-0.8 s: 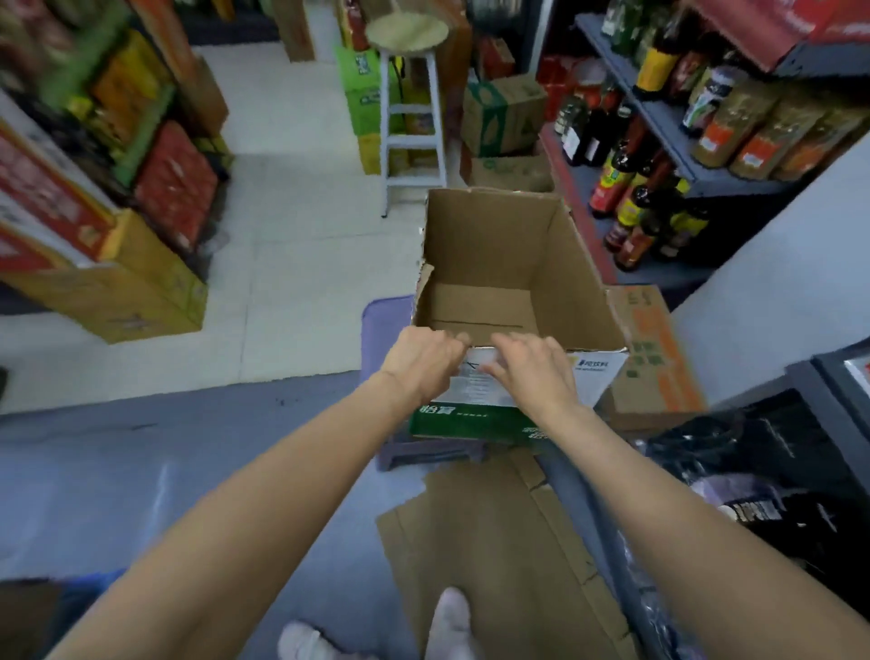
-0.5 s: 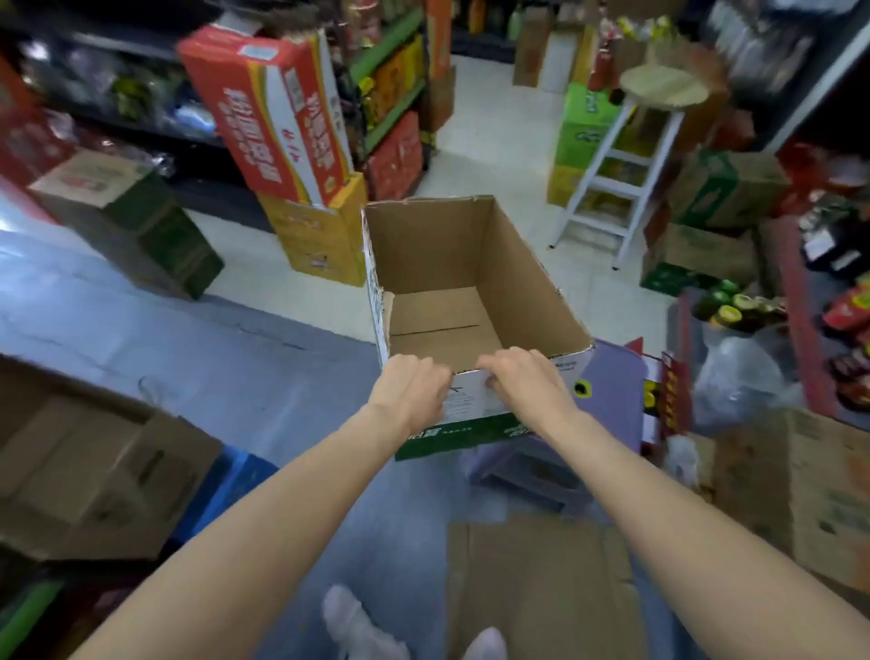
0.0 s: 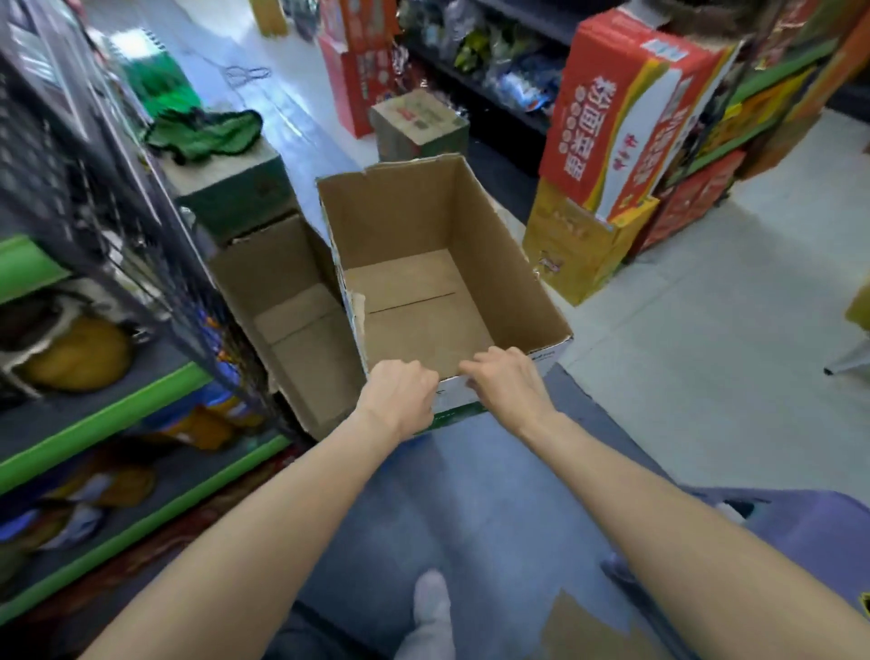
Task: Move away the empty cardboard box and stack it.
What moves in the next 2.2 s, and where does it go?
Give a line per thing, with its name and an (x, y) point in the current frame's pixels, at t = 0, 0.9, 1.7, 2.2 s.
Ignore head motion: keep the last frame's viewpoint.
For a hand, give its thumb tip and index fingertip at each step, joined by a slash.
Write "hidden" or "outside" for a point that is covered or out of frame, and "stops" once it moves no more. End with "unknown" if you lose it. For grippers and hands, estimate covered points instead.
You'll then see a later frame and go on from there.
empty white and green cardboard box: (430, 286) (286, 286) (270, 263) (275, 259)
left hand: (422, 389)/(419, 389) (290, 377)/(288, 375) (273, 347)/(268, 350) (276, 344)/(272, 341)
right hand: (476, 378)/(470, 382) (336, 353)/(325, 350) (316, 329)/(304, 324) (317, 336)/(305, 321)

